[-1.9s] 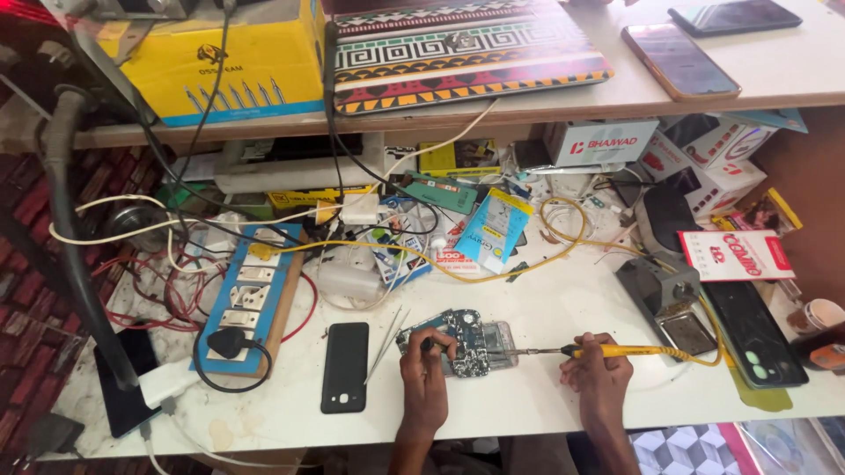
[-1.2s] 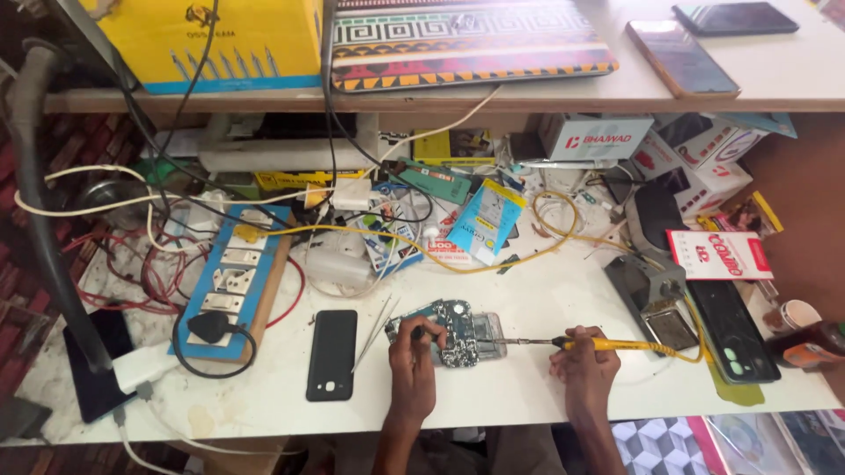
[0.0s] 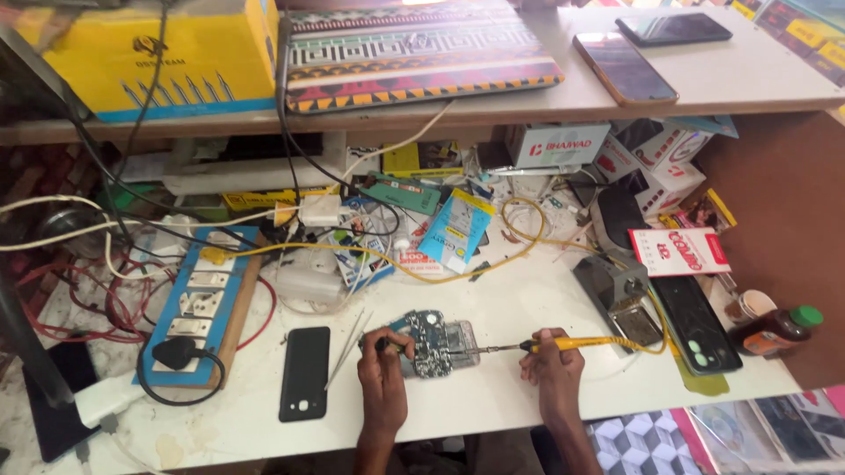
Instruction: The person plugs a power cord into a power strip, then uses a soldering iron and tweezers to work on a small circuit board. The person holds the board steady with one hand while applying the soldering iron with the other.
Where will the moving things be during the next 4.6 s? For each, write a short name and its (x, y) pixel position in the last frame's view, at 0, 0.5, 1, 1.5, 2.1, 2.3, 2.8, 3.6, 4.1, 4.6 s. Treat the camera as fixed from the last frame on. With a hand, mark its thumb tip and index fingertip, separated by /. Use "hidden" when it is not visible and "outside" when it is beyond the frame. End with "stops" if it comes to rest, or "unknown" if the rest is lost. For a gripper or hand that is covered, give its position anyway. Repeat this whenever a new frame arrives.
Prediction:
yellow soldering iron: (536, 346) (538, 346) (535, 345) (540, 346) (532, 347) (531, 344) (525, 351) stops
small black screwdriver: (388, 347) (391, 346) (392, 347) (389, 346) (385, 345) (385, 341) (480, 359) (410, 395) (408, 382) (367, 353)
left hand: (388, 341)/(400, 338) (389, 343)/(401, 339) (392, 342)/(404, 339) (390, 340)/(402, 338) (388, 339)/(399, 337) (387, 342)/(397, 342) (469, 370)/(478, 357) (406, 385)/(417, 379) (391, 375)/(403, 366) (355, 338)/(371, 340)
right hand: (546, 332)/(532, 339) (549, 332)/(534, 338) (545, 331)/(532, 337) (550, 333)/(537, 341) (542, 329)/(528, 337) (540, 331)/(526, 339) (533, 338)/(522, 344) stops

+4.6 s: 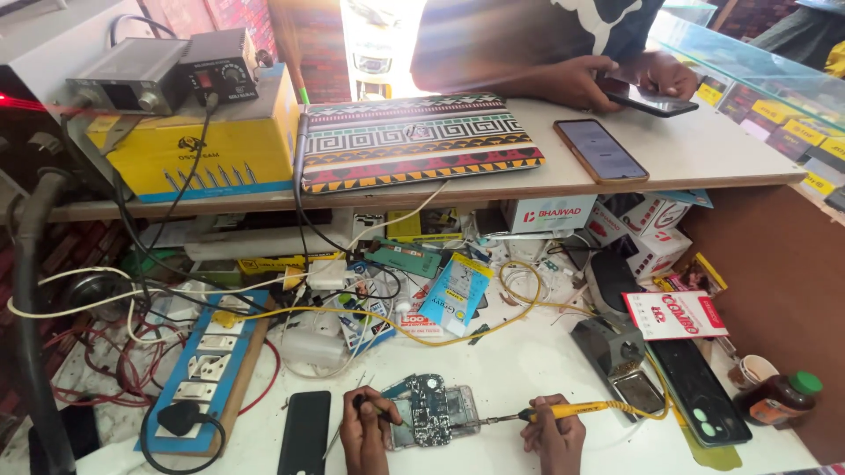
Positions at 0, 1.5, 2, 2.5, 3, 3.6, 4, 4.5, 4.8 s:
left hand: (362, 394)/(379, 395) (378, 401)/(391, 397) (382, 405)/(388, 399) (380, 408)/(381, 403) (372, 400)/(373, 392) (394, 467)/(408, 442) (351, 399)/(363, 390) (384, 394)/(393, 391) (381, 390)/(389, 388)

